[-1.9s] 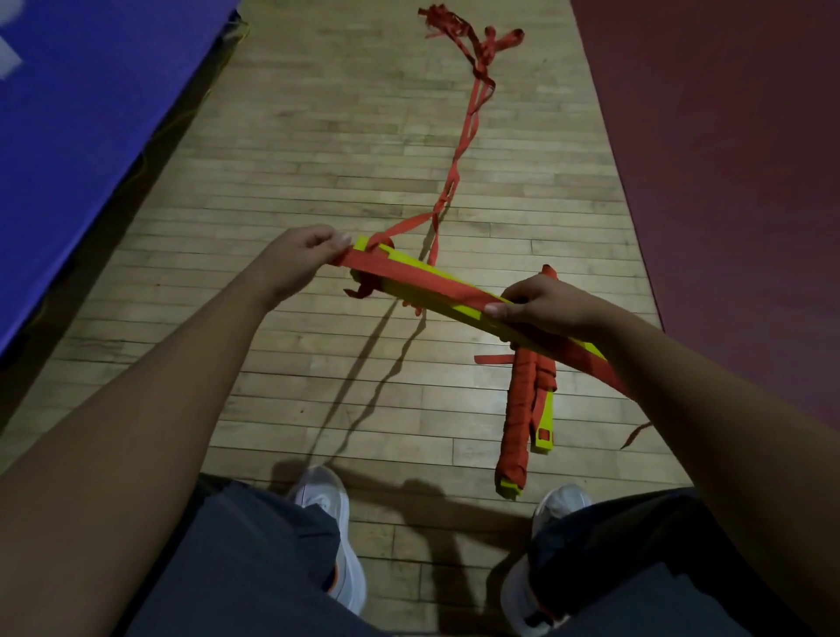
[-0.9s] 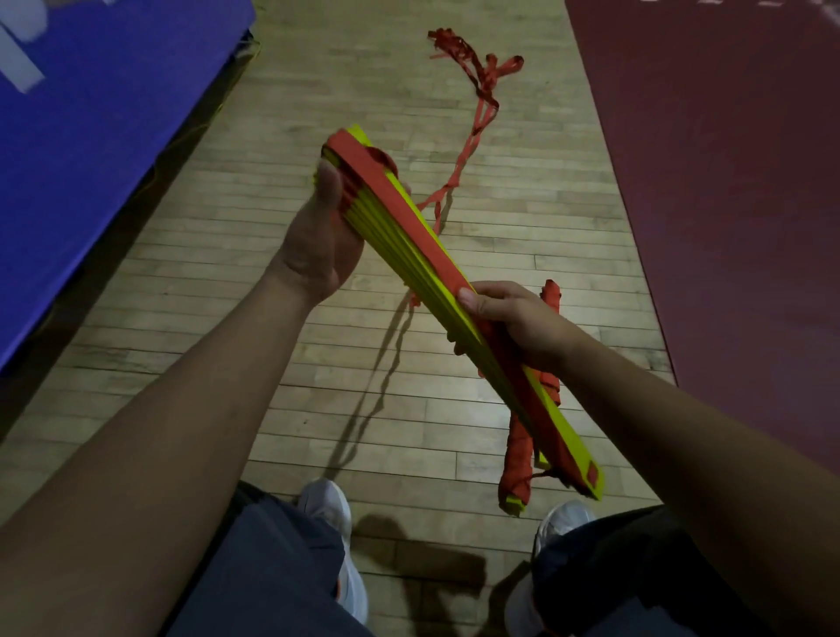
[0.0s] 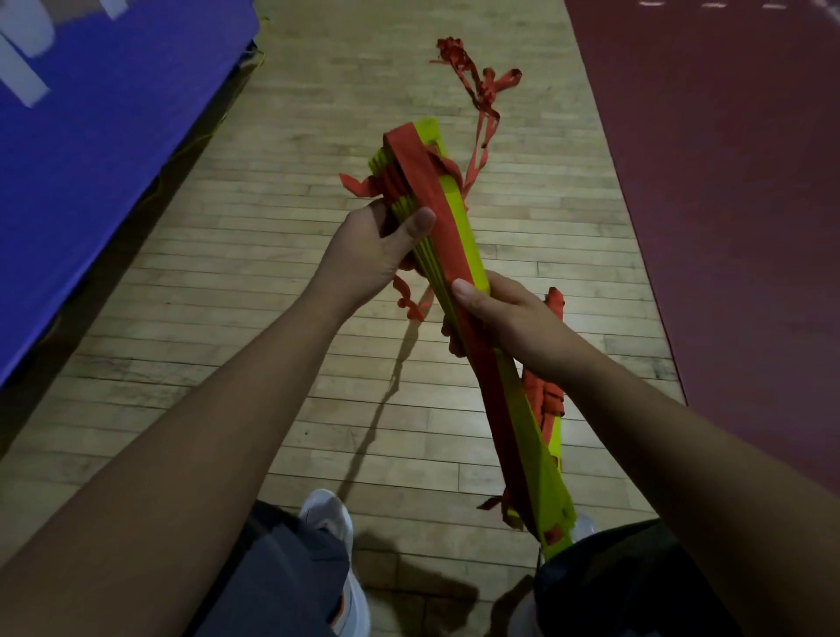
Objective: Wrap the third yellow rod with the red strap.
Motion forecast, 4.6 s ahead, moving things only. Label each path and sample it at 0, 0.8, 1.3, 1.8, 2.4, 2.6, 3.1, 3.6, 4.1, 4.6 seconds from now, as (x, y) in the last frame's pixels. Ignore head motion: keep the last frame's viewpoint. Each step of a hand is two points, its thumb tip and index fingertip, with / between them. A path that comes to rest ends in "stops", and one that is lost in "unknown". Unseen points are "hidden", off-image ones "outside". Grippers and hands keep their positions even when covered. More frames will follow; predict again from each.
bundle of yellow slats: (472, 309) (480, 294) (492, 302) (489, 294) (518, 311) (508, 306) (486, 295) (491, 287) (482, 283) (483, 283)
red strap: (427, 197) (449, 207) (456, 200) (447, 194) (459, 192) (444, 204) (445, 175) (453, 163) (436, 189) (440, 173)
left hand: (435, 208)/(428, 226) (443, 174)/(432, 221) (430, 169)/(432, 216) (436, 175)/(430, 203) (478, 199)/(450, 233) (477, 216)/(446, 234) (442, 187)/(442, 208) (426, 176)/(428, 222) (461, 200)/(442, 214) (439, 191)/(448, 193)
right hand: (457, 284)/(447, 300) (447, 300)/(457, 283) (450, 277)/(466, 281) (454, 259)/(468, 264) (461, 263)/(484, 248) (462, 273)/(473, 246) (462, 264)/(461, 272) (481, 250)/(477, 251) (456, 274)/(479, 260) (478, 261)/(465, 276)

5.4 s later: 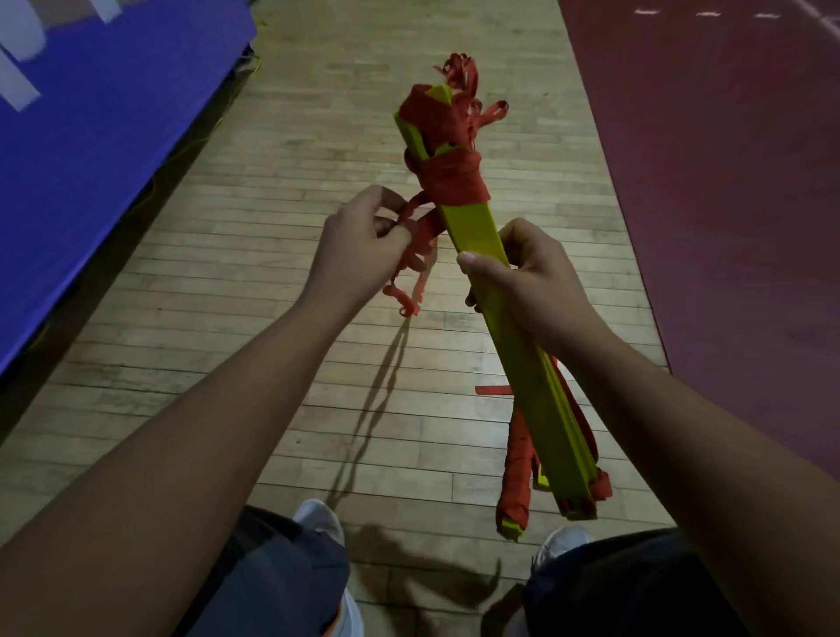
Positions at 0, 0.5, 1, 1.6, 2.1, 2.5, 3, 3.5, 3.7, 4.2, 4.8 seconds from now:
bundle of yellow slats: (501, 296) (506, 298) (487, 294) (464, 294) (475, 272) (468, 262) (452, 273) (472, 268) (468, 266) (458, 265) (460, 260)
red strap: (449, 181) (461, 182) (435, 197) (401, 161) (420, 159) (415, 177) (406, 163) (415, 166) (411, 173) (391, 180) (412, 156)
left hand: (410, 219)/(412, 214) (419, 236)/(407, 237) (469, 228)/(451, 233) (398, 185)/(426, 193) (399, 233)/(402, 246) (464, 226)/(450, 241) (417, 201)/(434, 215) (414, 213)/(403, 262) (438, 221)/(427, 255) (428, 216)/(432, 236) (410, 199)/(416, 251)
right hand: (461, 256)/(485, 259) (476, 264)/(491, 265) (458, 286)/(487, 270) (465, 282)/(436, 301) (479, 260)/(479, 280) (457, 278)/(482, 275) (452, 296)/(441, 302) (459, 289)/(480, 277) (452, 280)/(490, 276) (461, 286)/(475, 268) (475, 267)/(459, 281)

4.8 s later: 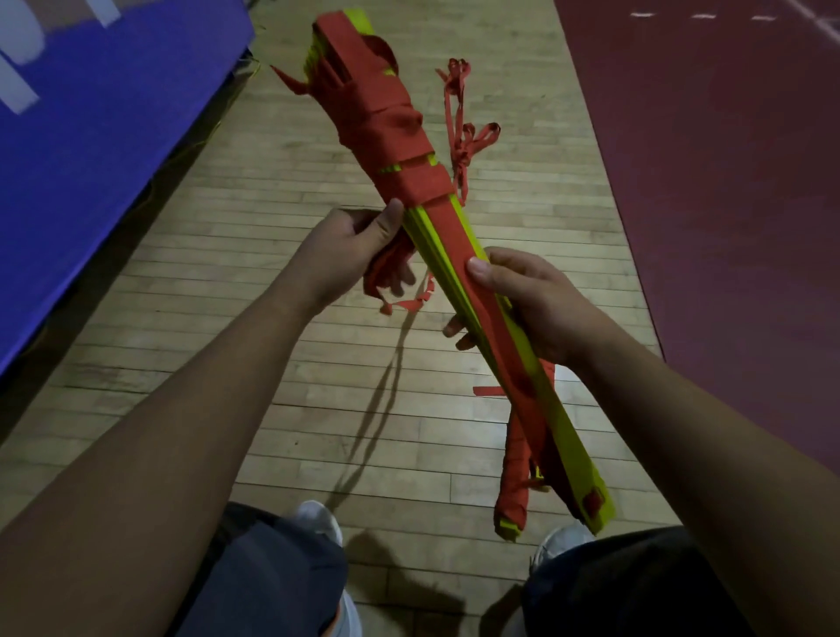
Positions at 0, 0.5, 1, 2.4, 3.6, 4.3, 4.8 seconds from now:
bundle of yellow slats: (453, 260) (457, 256) (447, 264) (465, 264) (485, 251) (468, 268) (440, 253)
red strap: (404, 158) (404, 165) (393, 170) (399, 175) (451, 140) (438, 173) (398, 159)
left hand: (403, 200)/(410, 252) (453, 221)/(434, 250) (413, 211)/(429, 227) (429, 218)/(424, 250) (408, 256)/(412, 265) (462, 252)/(440, 274) (410, 205)/(406, 236)
right hand: (468, 268)/(453, 282) (447, 278)/(478, 283) (445, 301)/(450, 280) (444, 300)/(469, 279) (491, 265)/(476, 272) (449, 293)/(477, 281) (450, 253)/(451, 266)

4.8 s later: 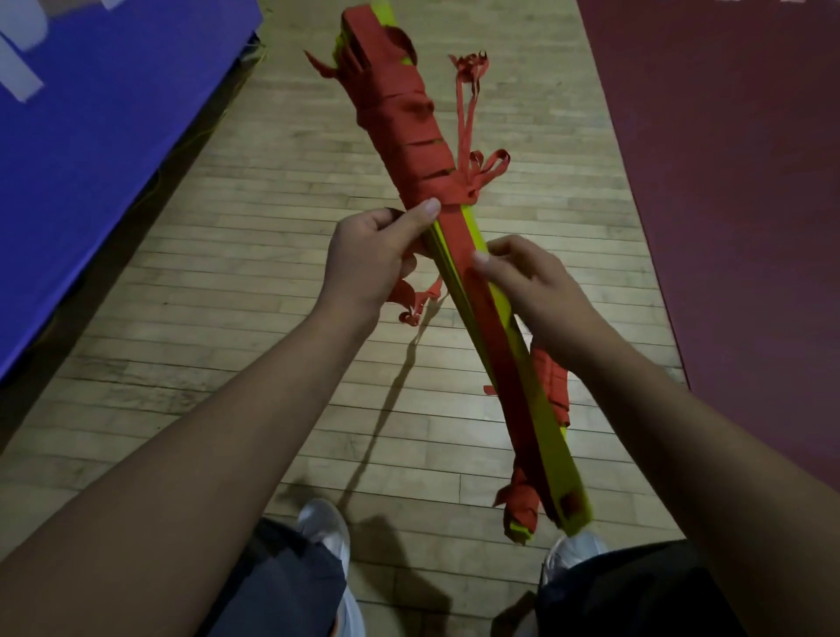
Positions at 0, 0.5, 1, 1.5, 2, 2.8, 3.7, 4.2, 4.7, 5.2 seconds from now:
bundle of yellow slats: (462, 256) (464, 252) (472, 243) (462, 252) (454, 241) (456, 253) (484, 237) (463, 257) (454, 248) (488, 231)
red strap: (420, 155) (417, 139) (431, 147) (425, 154) (413, 150) (407, 168) (462, 151) (419, 180) (410, 162) (461, 140)
left hand: (431, 205)/(427, 238) (418, 198)/(423, 230) (441, 237)/(439, 248) (441, 220)/(438, 238) (420, 213)/(427, 228) (441, 225)/(441, 236) (441, 239)/(445, 256) (466, 242)/(449, 249) (419, 218)/(445, 227) (425, 236)/(429, 248)
right hand: (473, 256)/(472, 269) (486, 266)/(455, 298) (472, 265)/(483, 273) (443, 299)/(462, 293) (479, 264)/(477, 270) (456, 281)/(460, 282) (491, 274)/(474, 257) (452, 309)/(482, 271) (484, 264)/(451, 298) (513, 244)/(484, 265)

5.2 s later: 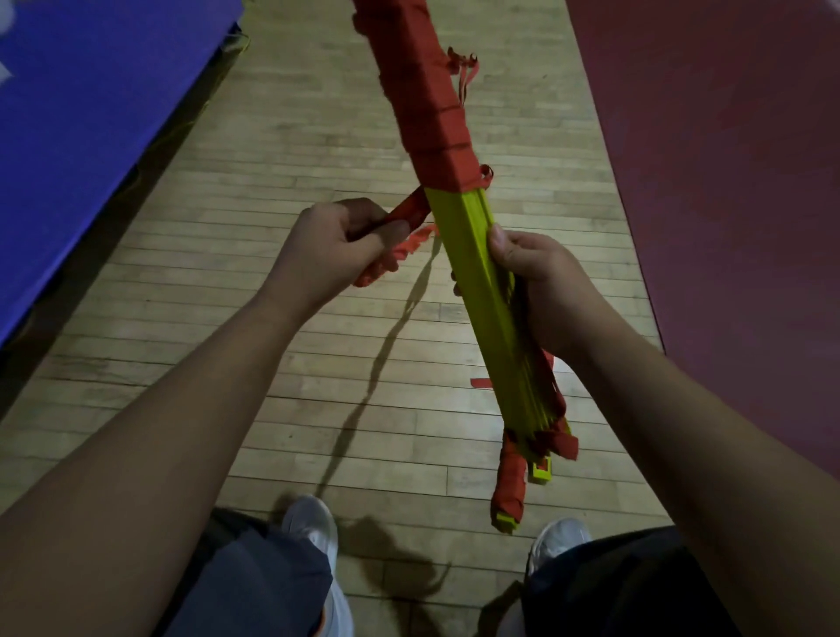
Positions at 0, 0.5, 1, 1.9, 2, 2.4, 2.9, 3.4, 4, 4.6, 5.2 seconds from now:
bundle of yellow slats: (462, 221) (445, 235) (446, 233) (468, 213) (457, 225) (440, 235) (434, 230) (457, 214) (431, 226) (426, 216) (441, 215)
red strap: (433, 129) (407, 153) (420, 143) (449, 139) (430, 147) (395, 162) (391, 148) (424, 135) (394, 152) (380, 138) (405, 140)
left hand: (400, 227)/(404, 239) (438, 235)/(427, 240) (415, 221)/(432, 227) (430, 235)/(430, 240) (437, 229)/(432, 241) (438, 234)/(426, 245) (403, 226)/(420, 214) (409, 234)/(412, 245) (431, 228)/(425, 224) (406, 218)/(415, 218) (429, 222)/(421, 235)
right hand: (486, 233)/(460, 256) (445, 267)/(469, 266) (466, 234)/(443, 263) (468, 248)/(463, 256) (451, 263)/(464, 265) (428, 287)/(468, 262) (469, 258)/(434, 283) (478, 257)/(460, 255) (423, 280)/(457, 259) (465, 264)/(437, 275) (455, 281)/(462, 271)

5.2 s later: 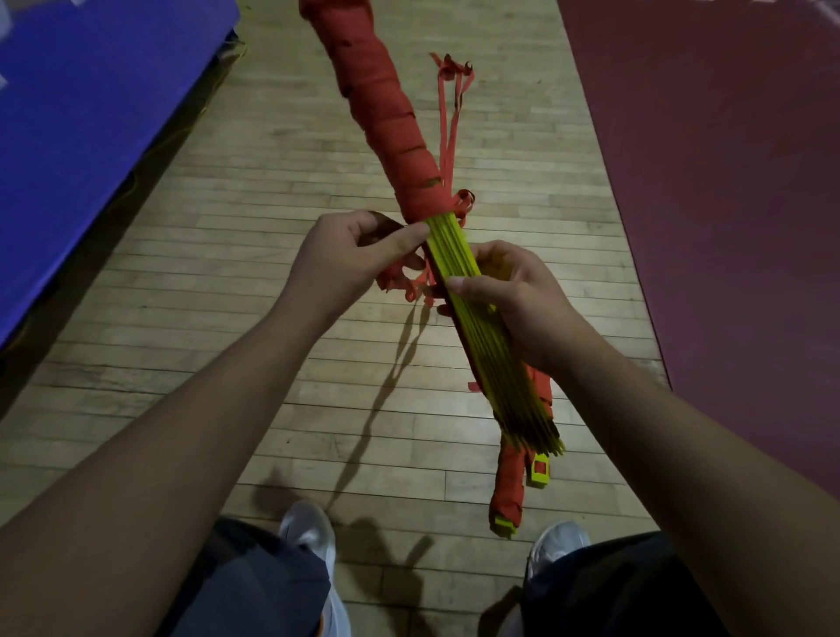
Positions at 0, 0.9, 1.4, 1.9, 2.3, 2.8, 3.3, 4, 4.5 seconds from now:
bundle of yellow slats: (436, 221) (422, 224) (457, 214) (420, 225) (409, 226) (449, 217) (421, 230) (427, 219) (444, 221)
red strap: (399, 147) (383, 148) (443, 141) (381, 156) (378, 157) (420, 142) (383, 165) (390, 150) (420, 156)
left hand: (424, 227)/(416, 241) (416, 223)/(418, 215) (445, 238)/(438, 234) (429, 235)/(410, 242) (407, 230)/(403, 239) (429, 218)/(425, 232) (435, 231)/(417, 255) (415, 223)/(423, 221) (416, 238)/(420, 232)
right hand: (450, 286)/(458, 275) (457, 274)/(434, 268) (452, 261)/(473, 252) (437, 299)/(442, 267) (433, 267)/(439, 252) (466, 259)/(451, 258) (429, 290)/(454, 275) (472, 235)/(448, 262) (463, 269)/(445, 270)

